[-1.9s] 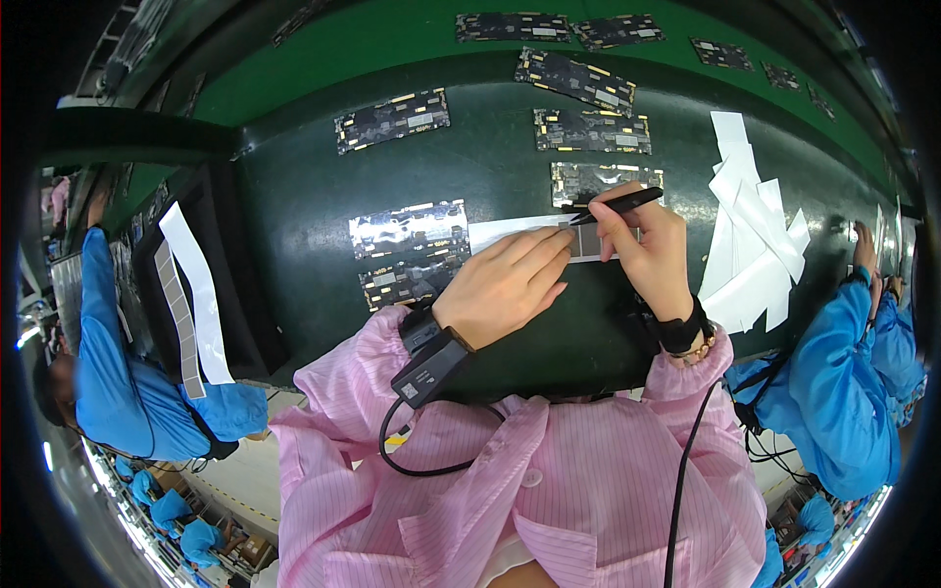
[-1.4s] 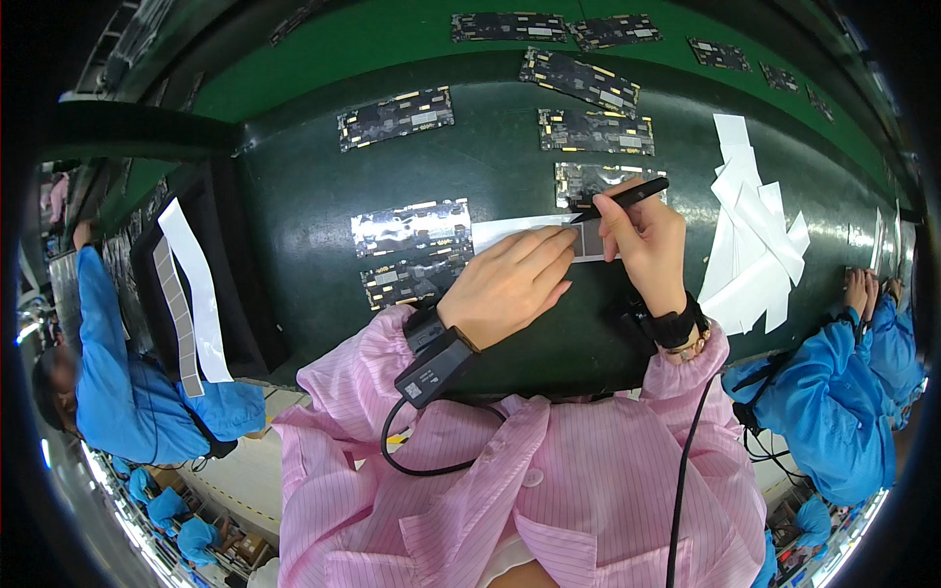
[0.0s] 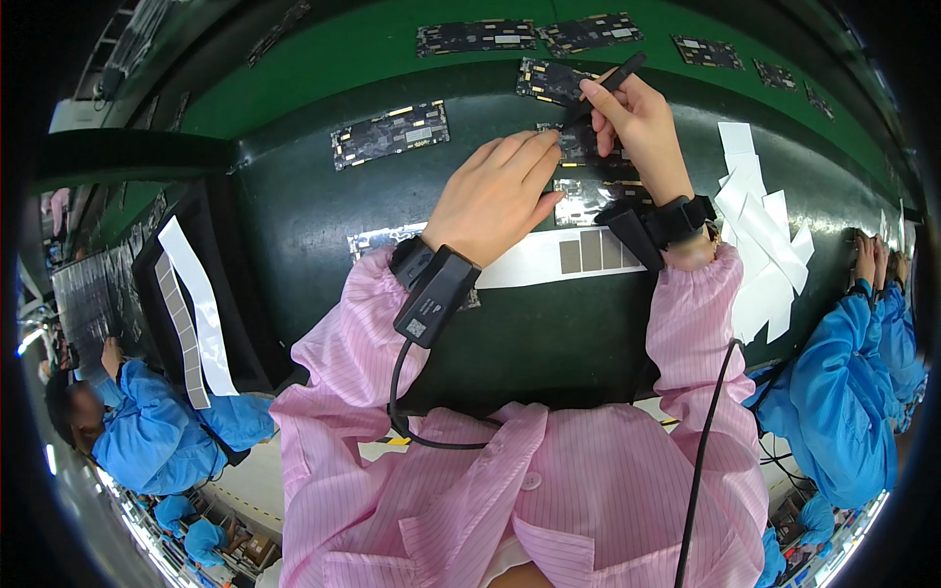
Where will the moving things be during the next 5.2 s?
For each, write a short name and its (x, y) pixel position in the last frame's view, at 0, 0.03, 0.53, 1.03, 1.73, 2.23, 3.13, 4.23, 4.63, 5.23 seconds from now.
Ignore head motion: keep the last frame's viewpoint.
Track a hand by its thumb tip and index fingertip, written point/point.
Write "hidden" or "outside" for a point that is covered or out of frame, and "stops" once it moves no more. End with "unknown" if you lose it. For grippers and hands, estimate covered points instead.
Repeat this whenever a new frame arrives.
black tweezers: (606, 85) (607, 86) (635, 220) (629, 224) (634, 57) (589, 66) (604, 64) (613, 230) (612, 234) (646, 111)
left hand: (555, 196)/(557, 150) (556, 195)/(557, 150) (564, 308)/(572, 264) (564, 307)/(573, 263) (532, 158)/(528, 101) (536, 178)/(529, 119) (539, 169)/(540, 126) unknown
right hand: (584, 86)/(587, 100) (584, 86)/(587, 100) (615, 221)/(615, 219) (604, 226)/(607, 227) (610, 52)/(602, 68) (571, 59)/(570, 74) (583, 56)/(585, 71) (593, 230)/(596, 225) (592, 235)/(595, 229) (622, 106)/(618, 117)

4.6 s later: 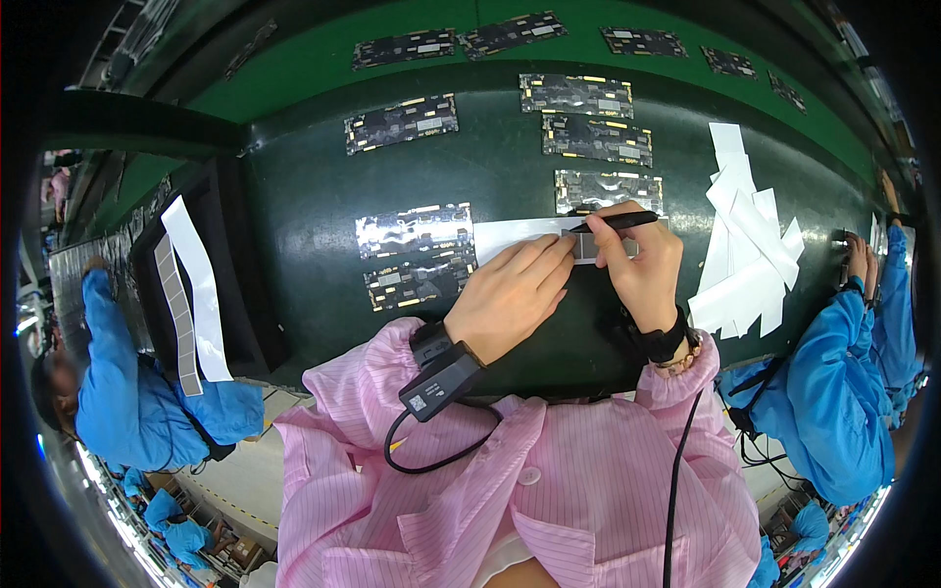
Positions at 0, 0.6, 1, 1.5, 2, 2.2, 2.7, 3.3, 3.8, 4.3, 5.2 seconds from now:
black tweezers: (612, 223) (643, 109) (584, 50) (576, 44) (573, 43) (574, 43) (571, 44) (568, 45) (697, 65) (704, 134) (679, 142)
black circuit board: (576, 96) (576, 96) (576, 96) (576, 96) (576, 96) (576, 96) (576, 96) (576, 96) (572, 93) outside outside
black circuit board: (597, 140) (597, 140) (597, 140) (597, 140) (597, 140) (597, 140) (597, 140) (597, 140) (597, 140) (597, 140) outside
left hand: (558, 295)/(568, 256) (551, 238)/(561, 204) (529, 144)/(535, 110) (533, 138)/(540, 102) (534, 141)/(538, 103) (536, 139)/(538, 103) (539, 140)/(536, 104) (539, 143)/(534, 106) (539, 114)/(553, 78) (407, 2)/outside outside
right hand: (592, 224)/(596, 218) (622, 103)/(618, 114) (565, 41)/(569, 59) (560, 33)/(567, 54) (556, 36)/(566, 56) (556, 36)/(567, 57) (554, 35)/(564, 56) (550, 38)/(557, 56) (690, 58)/(678, 63) (696, 129)/(683, 134) (687, 133)/(668, 139)

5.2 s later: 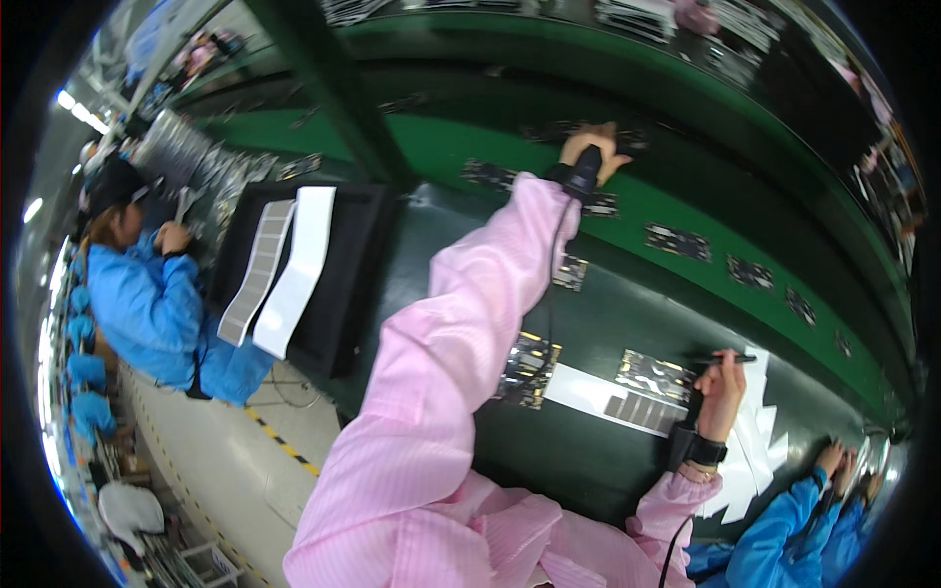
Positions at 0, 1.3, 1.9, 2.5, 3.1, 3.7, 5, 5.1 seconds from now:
black tweezers: (725, 359) (668, 412) (674, 401) (672, 403) (670, 406) (668, 409) hidden hidden
white strip with gray stickers: (615, 401) (615, 401) (621, 416) (621, 420) (624, 417) (624, 422) (703, 478) (703, 478)
black circuit board: (610, 138) (695, 197) stops
black circuit board: (656, 376) (583, 136) (570, 134) stops
black circuit board: (490, 175) hidden (498, 161) (668, 361) (674, 369) stops
black circuit board: (591, 203) (591, 203) (591, 203) (591, 203) (622, 213) (727, 369) stops
black circuit board: (678, 243) (678, 243) (678, 243) (678, 243) (678, 243) (664, 230) (785, 412) (785, 412)
left hand: (635, 163)/(615, 135) (601, 181)/(609, 144) (501, 174)/(509, 145) (658, 354)/(677, 325) (607, 230)/(616, 191) (637, 232)/(647, 199) unknown
right hand: (733, 354)/(718, 353) (660, 414)/(656, 420) (671, 399)/(666, 408) (667, 403)/(659, 409) stops

